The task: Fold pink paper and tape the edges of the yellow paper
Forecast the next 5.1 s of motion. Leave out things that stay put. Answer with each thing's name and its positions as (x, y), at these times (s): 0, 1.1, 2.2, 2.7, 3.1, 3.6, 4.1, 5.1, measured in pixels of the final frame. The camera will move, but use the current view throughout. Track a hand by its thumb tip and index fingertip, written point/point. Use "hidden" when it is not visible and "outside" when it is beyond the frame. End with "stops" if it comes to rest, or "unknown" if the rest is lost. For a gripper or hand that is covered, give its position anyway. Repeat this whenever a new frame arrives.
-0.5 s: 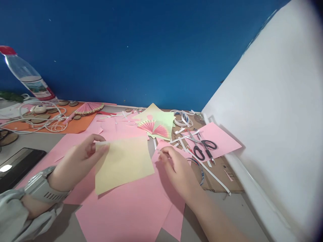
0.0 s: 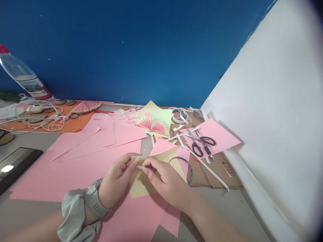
yellow paper sheet: (155, 172) (160, 178) stops
left hand: (140, 159)/(142, 161) (144, 163)/(152, 163) (144, 163)/(153, 163) (144, 164)/(153, 163) (144, 165)/(152, 166) (142, 163)/(144, 177) (137, 162)/(134, 175) (135, 157)/(139, 174)
right hand: (147, 168)/(146, 175) (149, 160)/(147, 168) (149, 162)/(148, 170) (149, 161)/(149, 170) (149, 162)/(149, 171) (148, 163)/(148, 172) (148, 165)/(146, 174) (148, 164)/(149, 173)

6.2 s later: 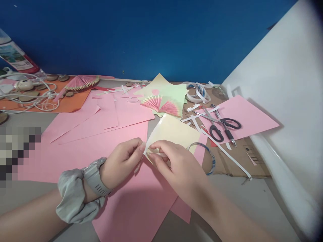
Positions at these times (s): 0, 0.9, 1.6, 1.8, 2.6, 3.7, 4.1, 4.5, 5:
yellow paper sheet: (173, 145) (172, 160) (172, 159) (174, 157) (178, 164) stops
thin roll of double-sided tape: (201, 159) (194, 159) (195, 162) (197, 161) (200, 162) stops
left hand: (146, 144)/(139, 160) (146, 144)/(141, 160) (147, 142)/(143, 142) (151, 146)/(152, 145) (153, 150)/(150, 160) (152, 150)/(153, 161) (149, 149)/(151, 161) (148, 145)/(158, 159) (147, 146)/(154, 162)
right hand: (156, 154)/(151, 152) (154, 160)/(154, 170) (154, 151)/(158, 159) (156, 146)/(158, 154) (156, 146)/(158, 152) (155, 146)/(156, 152) stops

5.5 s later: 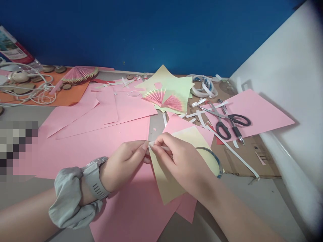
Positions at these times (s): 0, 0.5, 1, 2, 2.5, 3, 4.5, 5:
yellow paper sheet: (182, 163) (182, 164) (181, 165) (177, 174) (176, 171) (169, 167) (172, 168) (171, 169)
thin roll of double-sided tape: (208, 163) (209, 163) (209, 169) (205, 181) (199, 167) (182, 159) (181, 159) (185, 160)
left hand: (149, 143)/(153, 160) (150, 146)/(150, 161) (147, 149)/(141, 160) (146, 149)/(142, 166) (139, 199)/(148, 162) (137, 209)/(148, 162) (137, 206)/(145, 158) (137, 203)/(145, 159)
right hand: (157, 145)/(160, 154) (158, 145)/(160, 153) (161, 142)/(160, 151) (166, 143)/(175, 155) (154, 148)/(163, 162) (149, 149)/(160, 162) (151, 149)/(161, 155) (154, 150)/(161, 156)

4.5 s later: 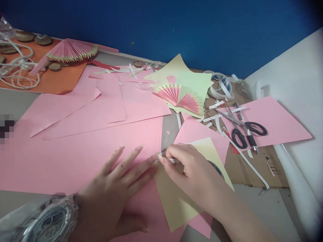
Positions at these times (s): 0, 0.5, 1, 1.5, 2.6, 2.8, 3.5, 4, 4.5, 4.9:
thin roll of double-sided tape: (209, 177) (210, 176) (210, 175) (210, 175) (211, 176) (212, 176) (214, 179) (215, 181) (218, 179) (218, 179)
left hand: (151, 226)/(158, 167) (151, 220)/(158, 168) (150, 221)/(159, 167) (151, 220)/(157, 161) (151, 221)/(154, 164) (152, 219)/(154, 164) (151, 212)/(159, 163) unknown
right hand: (167, 157)/(182, 168) (168, 157)/(180, 167) (167, 157)/(180, 167) (167, 157)/(180, 167) (168, 157)/(171, 168) (168, 158)/(171, 169) (167, 157)/(173, 169) (168, 156)/(177, 168) (170, 154)/(177, 165) (169, 154)/(178, 163)

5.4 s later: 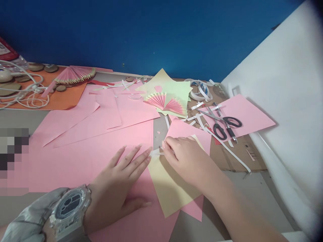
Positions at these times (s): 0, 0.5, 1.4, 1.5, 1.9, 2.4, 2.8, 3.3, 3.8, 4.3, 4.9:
yellow paper sheet: (181, 173) (180, 175) (177, 182) stops
left hand: (150, 199)/(153, 159) (149, 197)/(152, 159) (151, 218)/(155, 167) (150, 218)/(154, 166) (150, 218)/(154, 166) (151, 218)/(154, 166) (152, 217)/(154, 165) (152, 217)/(153, 166) (152, 219)/(153, 167) (153, 219)/(153, 168) (151, 213)/(156, 168)
right hand: (168, 144)/(175, 158) (172, 146)/(174, 159) (163, 155)/(171, 165) (162, 156)/(170, 165) (164, 157)/(168, 165) (167, 159)/(171, 165) (166, 158)/(171, 165) (165, 158)/(170, 165) (165, 156)/(168, 165) (164, 156)/(169, 165) (166, 154)/(171, 164)

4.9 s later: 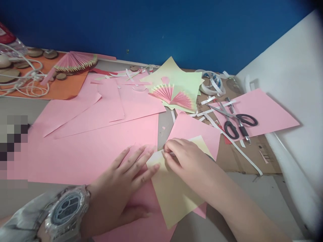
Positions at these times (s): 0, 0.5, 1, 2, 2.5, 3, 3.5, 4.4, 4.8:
yellow paper sheet: (183, 179) (187, 182) (190, 186) (179, 179) (175, 185) stops
thin roll of double-sided tape: hidden (212, 177) (214, 180) (202, 174) (197, 172) (198, 174) (198, 174) (196, 173) (196, 173)
large pink paper sheet: (135, 198) (120, 180) (122, 195) (119, 186) stops
left hand: (152, 209)/(160, 165) (127, 185)/(131, 143) (152, 185)/(150, 150) (156, 209)/(156, 161) (153, 208)/(155, 162) (156, 206)/(155, 161) (155, 208)/(155, 162) stops
right hand: (171, 151)/(176, 162) (183, 153)/(186, 162) (182, 153)/(185, 164) (170, 150)/(169, 158) (189, 135)/(184, 140) (174, 149)/(180, 155) (174, 153)/(182, 163) (175, 150)/(181, 161) (176, 150)/(181, 160)

